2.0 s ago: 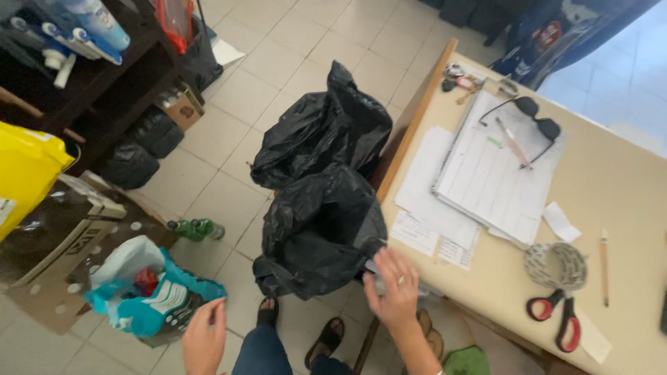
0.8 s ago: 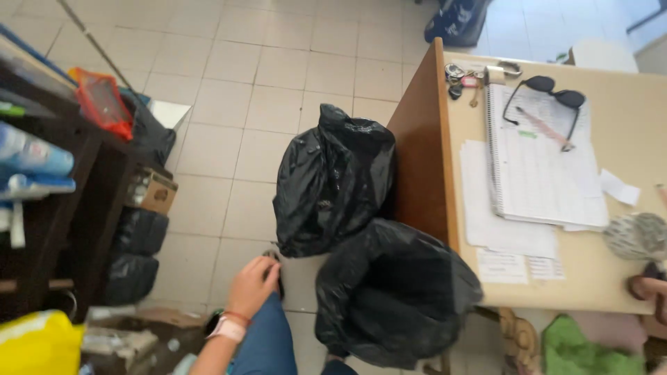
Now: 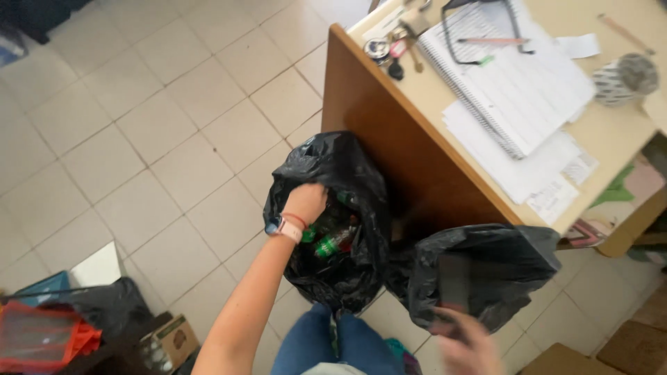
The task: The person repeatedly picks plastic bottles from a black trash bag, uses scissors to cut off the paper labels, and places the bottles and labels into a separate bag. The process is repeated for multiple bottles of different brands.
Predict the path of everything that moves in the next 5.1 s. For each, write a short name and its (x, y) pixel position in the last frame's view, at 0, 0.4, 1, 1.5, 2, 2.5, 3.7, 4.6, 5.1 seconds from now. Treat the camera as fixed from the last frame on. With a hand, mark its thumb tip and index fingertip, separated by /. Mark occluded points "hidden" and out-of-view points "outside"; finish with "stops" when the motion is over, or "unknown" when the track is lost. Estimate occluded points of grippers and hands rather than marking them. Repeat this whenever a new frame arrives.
red and black scissors: (451, 304) (418, 265) (360, 336) (375, 373) outside outside outside outside outside
clear Sprite bottle with green cap: hidden hidden (355, 214) (420, 287) (438, 367) outside outside outside outside
green Sprite label: hidden hidden hidden (421, 286) (443, 364) outside outside outside outside
left hand: (326, 194)/(322, 197) (342, 191)/(342, 186) (365, 214)/(379, 204) (474, 245)/(494, 245) (497, 329)/(509, 329) outside outside outside outside
right hand: (437, 337)/(435, 311) (394, 270)/(407, 261) (337, 331)/(356, 326) outside/(386, 355) outside outside outside outside outside

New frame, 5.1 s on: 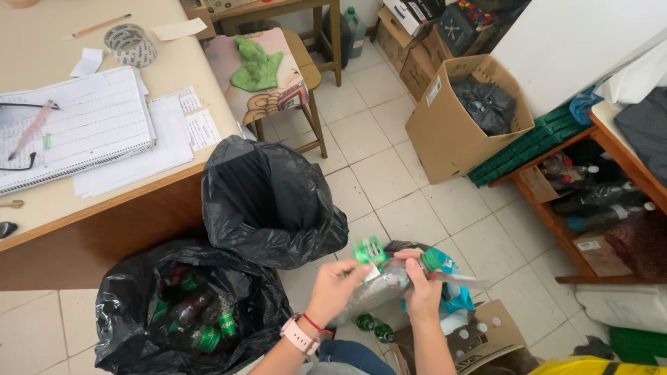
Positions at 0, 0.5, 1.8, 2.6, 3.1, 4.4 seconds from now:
red and black scissors: (446, 278) (456, 294) (360, 210) (318, 267) (275, 329) (298, 310)
clear Sprite bottle with green cap: (384, 284) (385, 299) (334, 223) hidden hidden hidden
green Sprite label: (369, 255) (341, 234) hidden hidden hidden hidden
clear Sprite bottle with green cap: hidden hidden hidden (230, 331) (179, 318) (200, 267)
green Sprite label: hidden hidden hidden hidden (182, 330) (202, 273)
left hand: (376, 274)/(379, 263) (341, 243)/(342, 237) (254, 321)/(257, 312) (254, 306)/(227, 305) (178, 318)/(168, 294) (176, 257)/(199, 238)
right hand: (408, 261)/(397, 258) (408, 281)/(399, 270) (347, 226)/(353, 207) (308, 245)/(311, 273) (268, 334)/(269, 327) (298, 322)/(303, 298)

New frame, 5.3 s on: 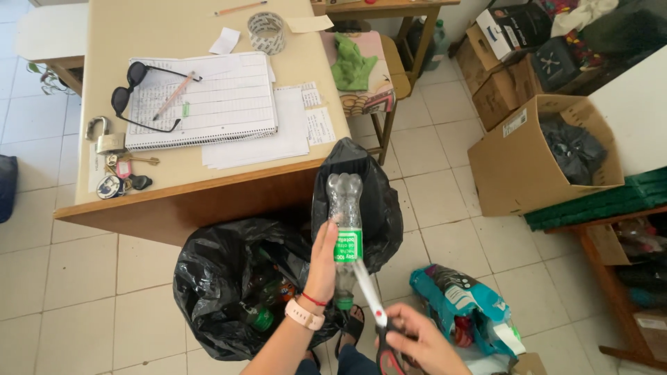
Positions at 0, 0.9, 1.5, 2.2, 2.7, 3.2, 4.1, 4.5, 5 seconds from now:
red and black scissors: (381, 323) (362, 302) (412, 320) (405, 312) (422, 306) (429, 287) (417, 343) (477, 369) (451, 363)
clear Sprite bottle with green cap: (346, 240) (357, 237) (342, 233) (360, 228) (353, 295) (403, 252) hidden hidden hidden
green Sprite label: (347, 246) (358, 244) (343, 237) (362, 243) (343, 248) (285, 252) (413, 321) (488, 342) (481, 331)
left hand: (333, 225)/(346, 215) (341, 224)/(355, 217) (325, 218)/(343, 210) (345, 239)/(352, 230) (355, 237)/(351, 237) (281, 237)/(291, 245) (403, 309)/(409, 306) (323, 303)/(326, 301) (265, 312)/(276, 294)
right hand: (385, 329)/(380, 319) (365, 301)/(363, 294) (397, 316)/(399, 308) (400, 277)/(387, 275) (412, 277)/(402, 277) (430, 257)/(431, 259) (411, 330)/(418, 338) (477, 350)/(491, 356) (450, 339)/(448, 347)

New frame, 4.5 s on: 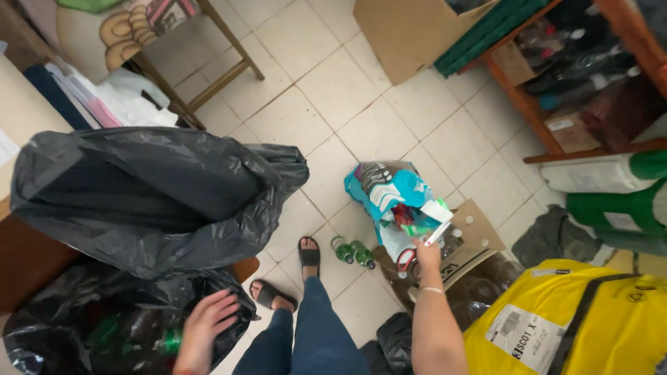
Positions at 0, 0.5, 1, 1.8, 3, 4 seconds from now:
red and black scissors: (417, 251) (387, 266) (296, 276) (216, 343) (225, 345) (295, 313)
green Sprite label: (419, 224) (411, 217) (403, 210) stops
clear Sprite bottle with green cap: hidden hidden (190, 312) (94, 340) (173, 273) (238, 256)
green Sprite label: hidden hidden hidden (90, 353) (171, 291) (238, 275)
left hand: (220, 301)/(229, 291) (170, 335)/(172, 312) (190, 333)/(192, 296) outside/(88, 362) (184, 343)/(167, 305) (238, 318)/(197, 285)
right hand: (411, 237)/(427, 232) (380, 246)/(382, 252) (289, 257)/(290, 263) (199, 325)/(206, 333) (219, 295)/(222, 305) (268, 285)/(279, 291)

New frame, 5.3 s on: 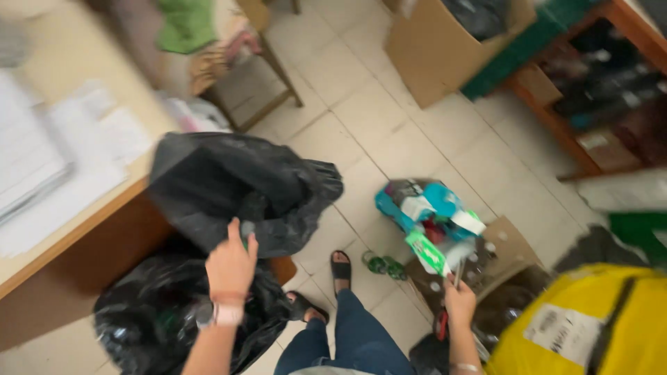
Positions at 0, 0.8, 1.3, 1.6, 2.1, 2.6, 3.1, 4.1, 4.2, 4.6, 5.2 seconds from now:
red and black scissors: (447, 305) (458, 287) (375, 284) (298, 321) (286, 343) (269, 314) (341, 309) (481, 264) (480, 264) (414, 277) (293, 320)
green Sprite label: (428, 253) (426, 235) (426, 235) (426, 235) (426, 235) (426, 235) hidden hidden hidden hidden hidden
Powerade bottle with gold cap: hidden hidden hidden hidden (218, 317) (185, 318) (256, 285) (446, 245) (435, 239) hidden hidden
left hand: (252, 238)/(235, 225) (253, 269)/(254, 257) (222, 347)/(217, 336) (226, 320)/(220, 309) (214, 328)/(211, 333) outside/(93, 355) (200, 330)/(174, 288) (282, 273)/(287, 264) (268, 285)/(274, 275) (228, 340)/(233, 330) (228, 287)/(233, 297)
right hand: (446, 279)/(446, 275) (456, 258)/(459, 256) (351, 245)/(345, 260) (257, 292)/(258, 303) (253, 316)/(256, 331) (237, 298)/(235, 282) (308, 288)/(308, 261) (462, 260)/(489, 261) (463, 260)/(488, 263) (398, 272)/(408, 286) (273, 307)/(279, 318)

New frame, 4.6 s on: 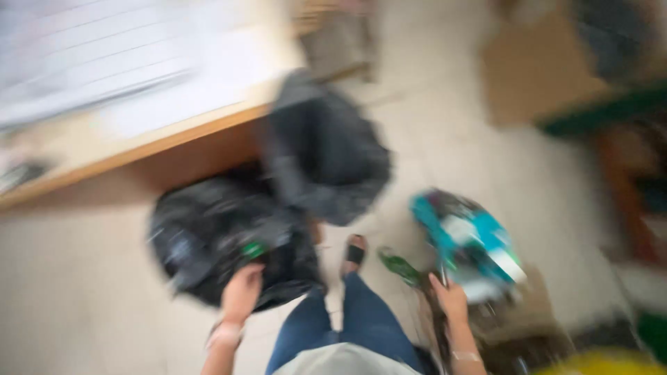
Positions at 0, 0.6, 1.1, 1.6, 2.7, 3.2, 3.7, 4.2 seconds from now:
red and black scissors: (444, 286) (333, 280) (304, 296) (303, 290) (344, 290) (345, 280) (410, 264) (422, 270)
capless clear Sprite bottle: hidden (256, 235) (230, 263) (251, 239) (296, 228) (317, 243) (353, 280) (366, 262)
green Sprite label: hidden hidden (226, 255) (248, 231) (294, 212) (317, 227) (354, 259) (322, 204)
left hand: (257, 273)/(263, 266) (267, 225)/(264, 235) (220, 249)/(230, 239) (237, 231)/(239, 198) (282, 207)/(304, 208) (315, 231)/(323, 213) (348, 249)/(355, 238) (324, 200)/(332, 209)
right hand: (430, 276)/(434, 292) (319, 262)/(318, 273) (291, 276)/(292, 291) (288, 252)/(291, 266) (336, 277)/(336, 245) (347, 253)/(348, 223) (391, 229)/(390, 228) (401, 281)/(398, 268)

